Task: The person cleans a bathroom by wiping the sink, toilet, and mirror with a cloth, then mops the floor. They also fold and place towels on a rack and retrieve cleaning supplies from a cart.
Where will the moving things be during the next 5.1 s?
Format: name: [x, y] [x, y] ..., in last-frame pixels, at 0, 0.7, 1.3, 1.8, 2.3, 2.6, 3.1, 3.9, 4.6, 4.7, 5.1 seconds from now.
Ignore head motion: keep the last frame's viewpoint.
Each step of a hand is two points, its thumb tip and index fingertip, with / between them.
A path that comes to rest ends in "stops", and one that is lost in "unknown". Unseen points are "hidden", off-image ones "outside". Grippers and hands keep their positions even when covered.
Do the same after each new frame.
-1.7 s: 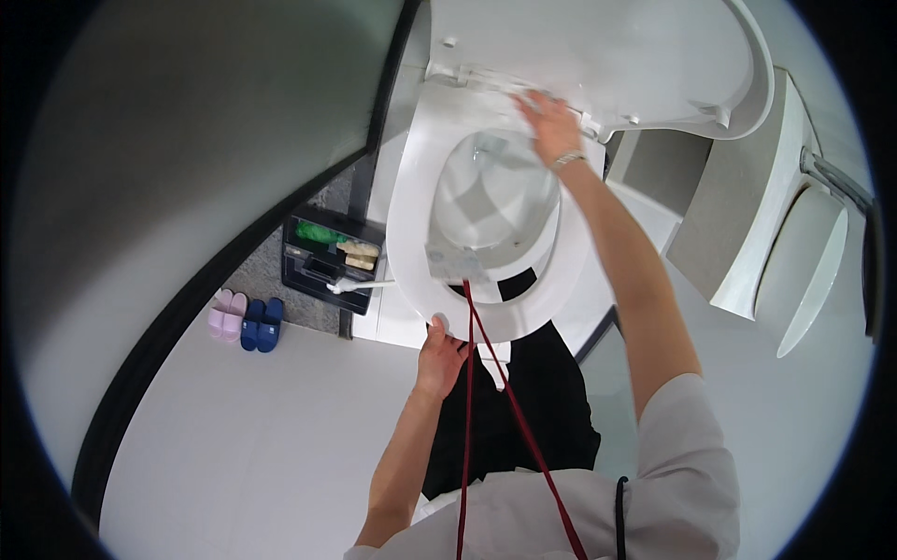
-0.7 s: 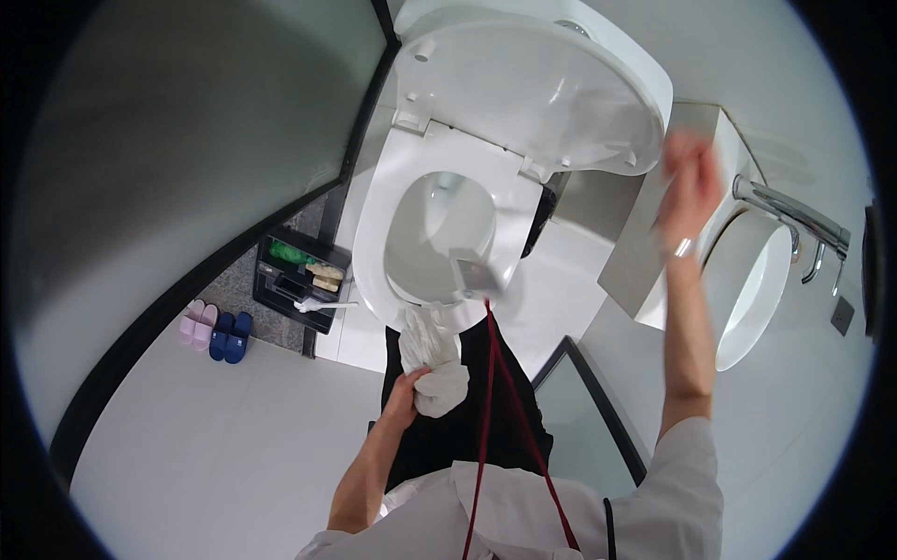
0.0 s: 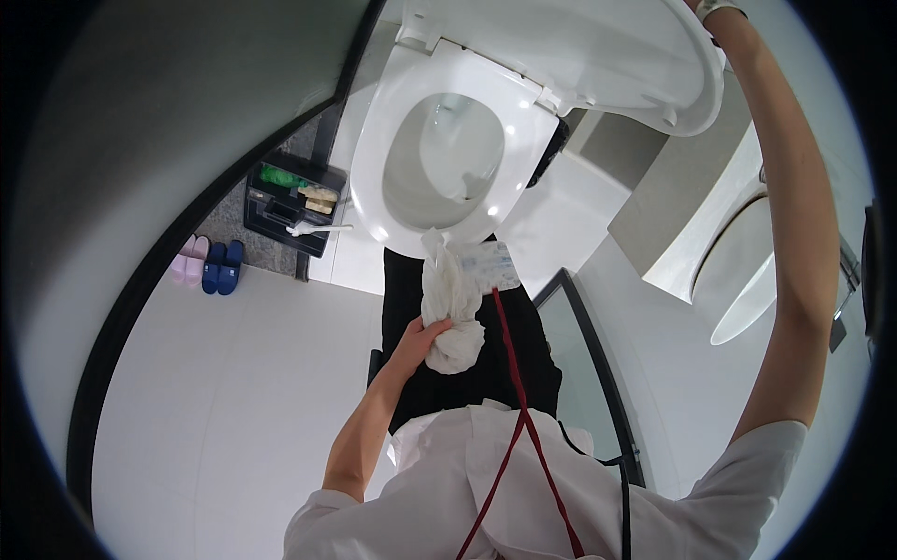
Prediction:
white cleaning cloth: [451, 308] [466, 323] [461, 337] [481, 313] [506, 231] [500, 242] [501, 232] [519, 88] [555, 128] [529, 131] [438, 50]
left hand: [448, 320]/[451, 316] [467, 334]/[466, 327] [463, 337]/[464, 329] [485, 334]/[486, 315] [483, 223]/[499, 229] [475, 228]/[493, 224] [481, 227]/[498, 229] [467, 242]/[474, 237] [448, 256]/[455, 254] [444, 257]/[452, 255] [401, 261]/[410, 259]

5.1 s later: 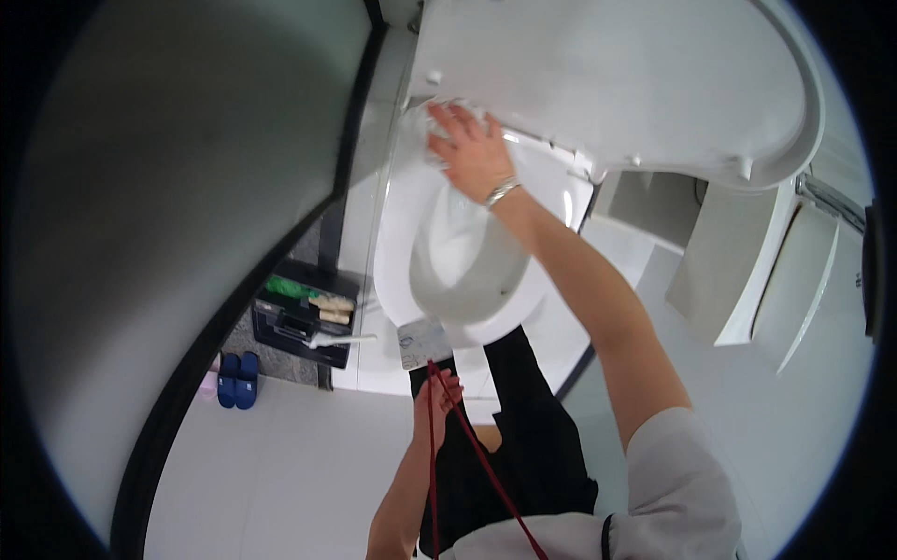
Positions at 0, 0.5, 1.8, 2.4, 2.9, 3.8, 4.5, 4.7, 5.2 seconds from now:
white cleaning cloth: [446, 129] [491, 317] [550, 293] [667, 306] [536, 144] [601, 159] [750, 26] outside [764, 162]
white toilet lid: [617, 81] [617, 81] [574, 111] [515, 282] [484, 258] [480, 241] stops
left hand: [440, 380]/[448, 374] [421, 390]/[430, 384] [577, 79]/outside [430, 407]/[384, 362] [418, 373]/[416, 361] [408, 363]/[405, 357] [406, 389]/[405, 378] [404, 398]/[403, 386] [424, 411]/[420, 402]
right hand: [458, 169]/[446, 141] [491, 339]/[488, 318] [557, 319]/[550, 295] [657, 343]/[678, 296] [537, 155]/[547, 119] [622, 178]/[617, 175] [744, 101]/[764, 70] outside [750, 213]/[758, 184]

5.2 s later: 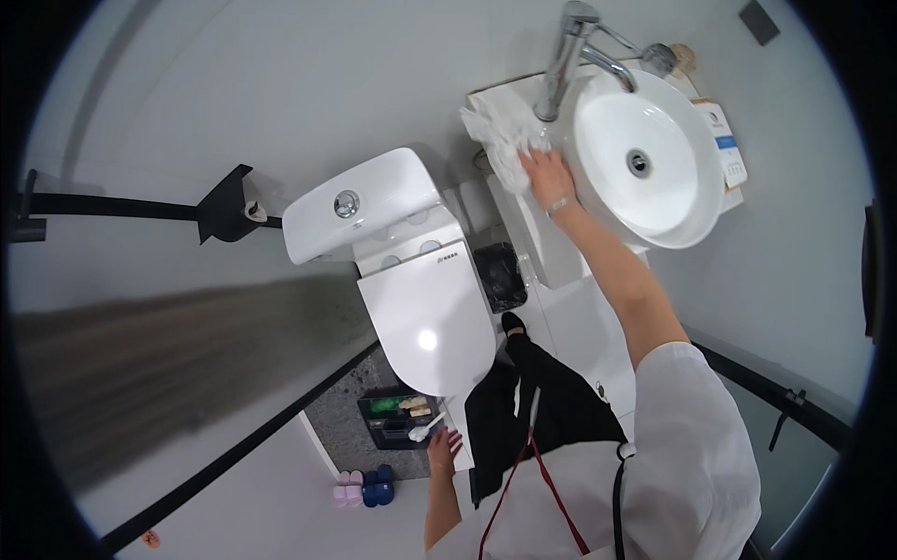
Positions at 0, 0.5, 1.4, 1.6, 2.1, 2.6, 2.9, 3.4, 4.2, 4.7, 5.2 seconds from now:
white cleaning cloth: [505, 143] [646, 244] [655, 136] [658, 141] [606, 152] [669, 129] [665, 173] [585, 47] [557, 80] [594, 67] [520, 57]
left hand: [444, 430]/[446, 428] [435, 424]/[436, 419] [539, 365]/[531, 363] [530, 356]/[521, 351] [529, 375]/[522, 372] [519, 360]/[515, 356] [505, 372]/[500, 369] [538, 336]/[533, 335] [537, 362]/[533, 361] [550, 371]/[545, 372] [553, 321]/[547, 320]
right hand: [536, 177]/[518, 157] [671, 239]/[663, 233] [653, 156]/[650, 154] [658, 174]/[647, 148] [620, 165]/[598, 133] [674, 149]/[668, 147] [667, 189]/[663, 188] [597, 31]/[579, 21] [577, 83]/[562, 82] [620, 59]/[616, 50] [528, 63]/[512, 53]

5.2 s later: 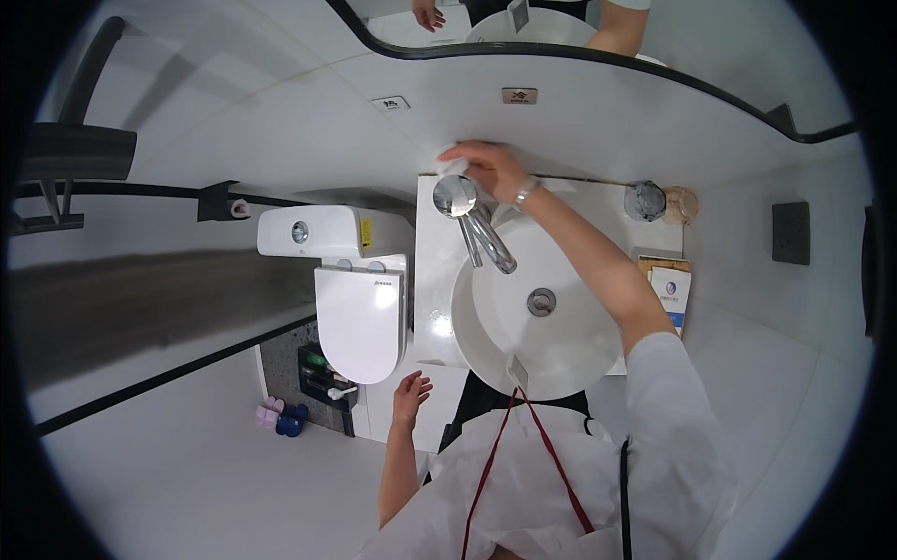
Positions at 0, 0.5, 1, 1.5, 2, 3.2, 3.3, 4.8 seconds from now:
white cleaning cloth: [460, 168] [461, 177] [444, 159] [465, 219] [437, 289] [606, 416] [605, 416] [645, 361]
amenity box with wooden lid and blue-white card: [667, 294] [667, 294] [667, 294] [667, 294] [667, 294] [658, 302] [659, 303] [669, 334]
left hand: [418, 378]/[420, 373] [420, 370]/[424, 365] [439, 180]/[421, 165] [471, 255]/[465, 246] [432, 299]/[425, 282] [646, 323]/[617, 308] [646, 323]/[616, 307] [635, 356]/[631, 342]
right hand: [467, 175]/[452, 163] [472, 176]/[463, 168] [499, 149]/[484, 143] [603, 284]/[593, 275] [567, 392]/[561, 382] [614, 423]/[618, 412] [613, 423]/[617, 412] [625, 373]/[637, 359]

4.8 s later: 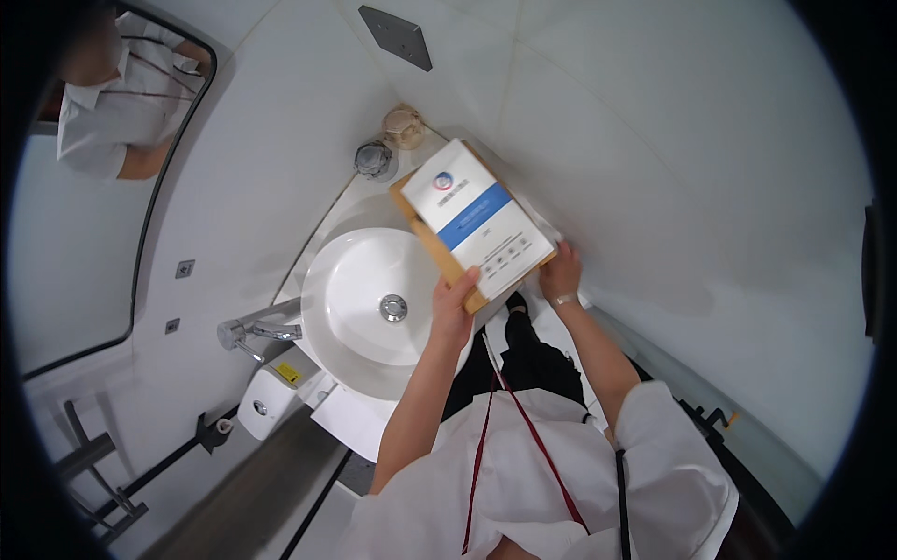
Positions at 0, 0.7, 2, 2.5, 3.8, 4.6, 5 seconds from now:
white cleaning cloth: [549, 238] [592, 336] [613, 323] [628, 316] [610, 325] [603, 339] [592, 336]
amenity box with wooden lid and blue-white card: [471, 224] [483, 204] [474, 212] [474, 210] [477, 219] [484, 217] [477, 227]
left hand: [470, 270]/[473, 258] [502, 233]/[458, 238] [521, 205]/[469, 202] [545, 198]/[488, 181] [513, 217]/[479, 216] [540, 245]/[462, 219] [542, 260]/[473, 228]
right hand: [546, 265]/[541, 245] [602, 344]/[603, 329] [612, 340]/[614, 325] [627, 333]/[627, 316] [618, 341]/[619, 325] [609, 344]/[610, 329] [599, 340]/[598, 325]

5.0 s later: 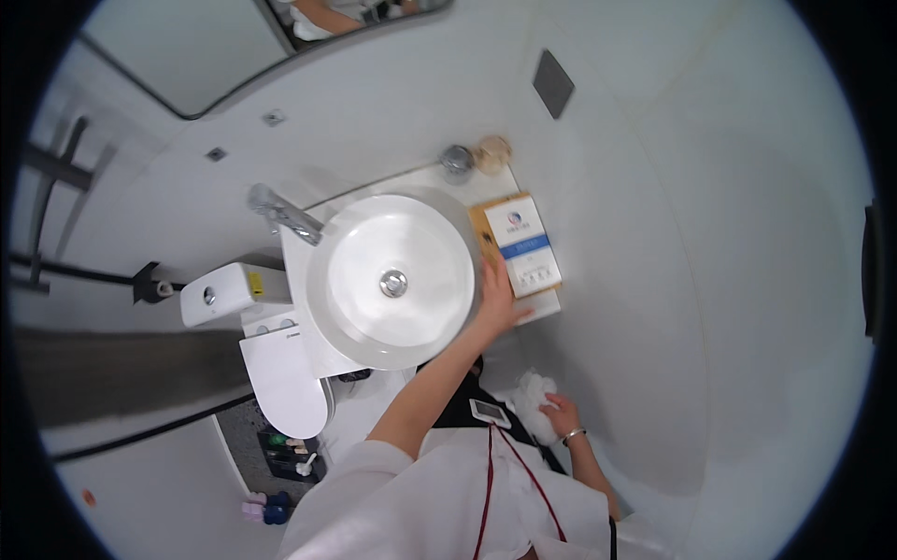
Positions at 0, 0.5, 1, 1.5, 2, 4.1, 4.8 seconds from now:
white cleaning cloth: [534, 403] [466, 344] outside [257, 432] [314, 450] [317, 330] [317, 330]
left hand: [533, 312]/[497, 256] [435, 350]/[447, 337] [300, 435]/[305, 429] [257, 466]/[256, 443] [287, 492]/[292, 476] [86, 420]/[78, 416] [265, 419]/[266, 417]
right hand: [539, 409]/[543, 398] [459, 354]/[456, 327] outside [247, 454]/[210, 444] [291, 461]/[282, 450] unknown

